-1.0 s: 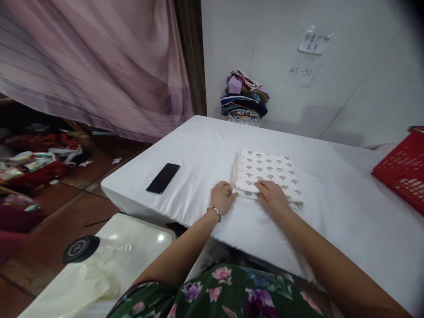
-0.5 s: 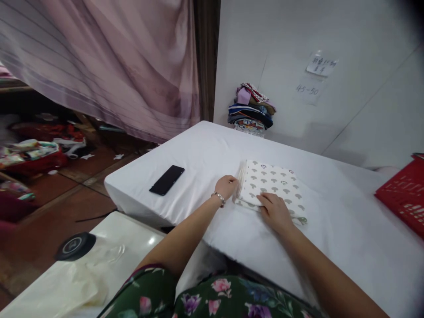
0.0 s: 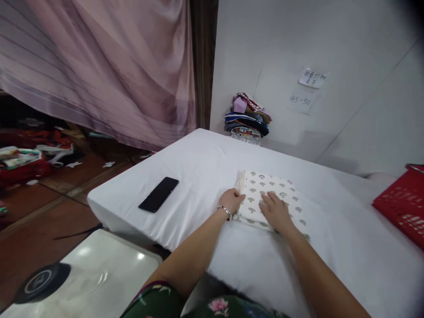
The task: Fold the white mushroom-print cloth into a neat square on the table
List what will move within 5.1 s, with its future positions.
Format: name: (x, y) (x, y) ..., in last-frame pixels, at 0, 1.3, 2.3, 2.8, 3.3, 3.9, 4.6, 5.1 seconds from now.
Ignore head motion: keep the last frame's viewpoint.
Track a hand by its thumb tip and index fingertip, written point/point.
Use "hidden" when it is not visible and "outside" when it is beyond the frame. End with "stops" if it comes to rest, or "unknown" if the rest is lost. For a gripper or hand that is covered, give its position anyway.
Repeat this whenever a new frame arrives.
white mushroom-print cloth: (270, 201) (270, 201) (271, 204) (272, 204) (271, 196) (272, 194) (277, 212) (278, 212)
left hand: (243, 196)/(239, 200) (243, 185)/(240, 188) (242, 185)/(239, 186) (244, 183)/(238, 181) (244, 184)/(240, 180) (238, 185)/(240, 180) (240, 186)/(243, 184) (243, 189)/(245, 189)
right hand: (263, 203)/(262, 196) (262, 206)/(261, 197) (286, 186)/(292, 186) (286, 183)/(289, 185) unknown

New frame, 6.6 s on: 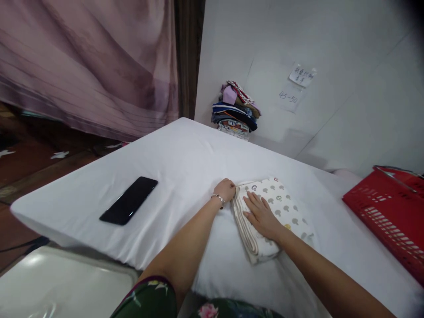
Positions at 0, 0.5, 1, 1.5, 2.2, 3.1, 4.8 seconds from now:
left hand: (234, 185)/(235, 187) (245, 193)/(249, 189) (254, 196)/(256, 189) (266, 222)/(267, 206) (268, 225)/(267, 207) (272, 278)/(278, 243) (256, 209)/(252, 193)
right hand: (246, 213)/(243, 198) (272, 206)/(272, 196) (317, 223)/(311, 221) (310, 231)/(308, 219) (310, 232)/(308, 218) (289, 247)/(287, 225) unknown

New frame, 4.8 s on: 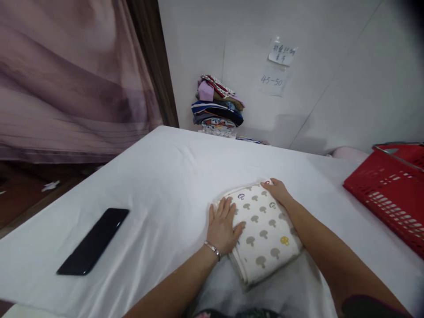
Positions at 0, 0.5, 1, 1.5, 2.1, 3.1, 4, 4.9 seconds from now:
white mushroom-print cloth: (258, 229) (258, 230) (255, 231) (260, 228) (262, 224) (251, 211) (249, 221) (245, 226)
left hand: (242, 224)/(236, 205) (223, 200)/(221, 192) (223, 196)/(225, 197) (237, 209)/(233, 195) (221, 212)/(215, 204) (223, 196)/(214, 185) (204, 234)/(201, 223) (200, 235)/(203, 230)

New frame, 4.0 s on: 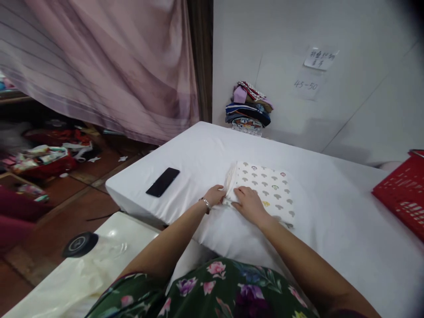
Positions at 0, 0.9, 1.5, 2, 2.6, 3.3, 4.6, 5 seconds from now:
white mushroom-print cloth: (261, 191) (257, 191) (254, 190) (253, 190) (253, 191) (252, 190) (254, 191) (256, 192)
left hand: (226, 193)/(224, 188) (223, 192)/(226, 190) (234, 187)/(231, 189) (232, 186)/(228, 188) (234, 187)/(229, 191) (234, 192)/(229, 192) (235, 174)/(231, 178) (236, 174)/(232, 176)
right hand: (235, 202)/(233, 193) (233, 204)/(230, 198) (261, 188)/(258, 187) (261, 184)/(258, 183) (237, 164)/(236, 164) (235, 165)/(233, 164) (262, 187)/(260, 180) (275, 198)/(273, 191)

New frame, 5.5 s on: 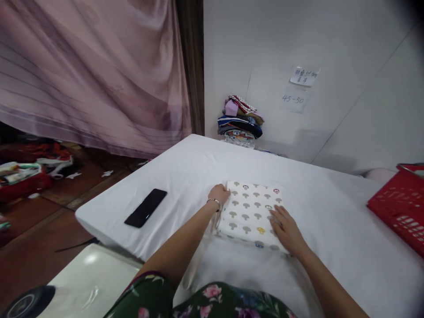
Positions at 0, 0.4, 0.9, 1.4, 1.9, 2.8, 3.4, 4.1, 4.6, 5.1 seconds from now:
white mushroom-print cloth: (251, 213) (252, 212) (251, 212) (253, 212) (255, 211) (255, 212) (252, 214) (248, 233) (246, 233) (250, 235)
left hand: (229, 192)/(226, 194) (235, 191)/(234, 182) (242, 197)/(235, 185) (241, 196)/(236, 185) (236, 219)/(234, 203) (234, 234)/(250, 220) (229, 233)/(247, 224) (210, 242)/(209, 222) (218, 238)/(225, 240) (232, 230)/(225, 224)
right hand: (272, 220)/(270, 212) (265, 209)/(264, 199) (258, 199)/(263, 189) (270, 198)/(272, 191) (287, 227)/(289, 218) (285, 225)/(289, 215) (280, 223)/(281, 214) (285, 220)/(285, 212) (263, 207)/(264, 201) (263, 210)/(263, 211)

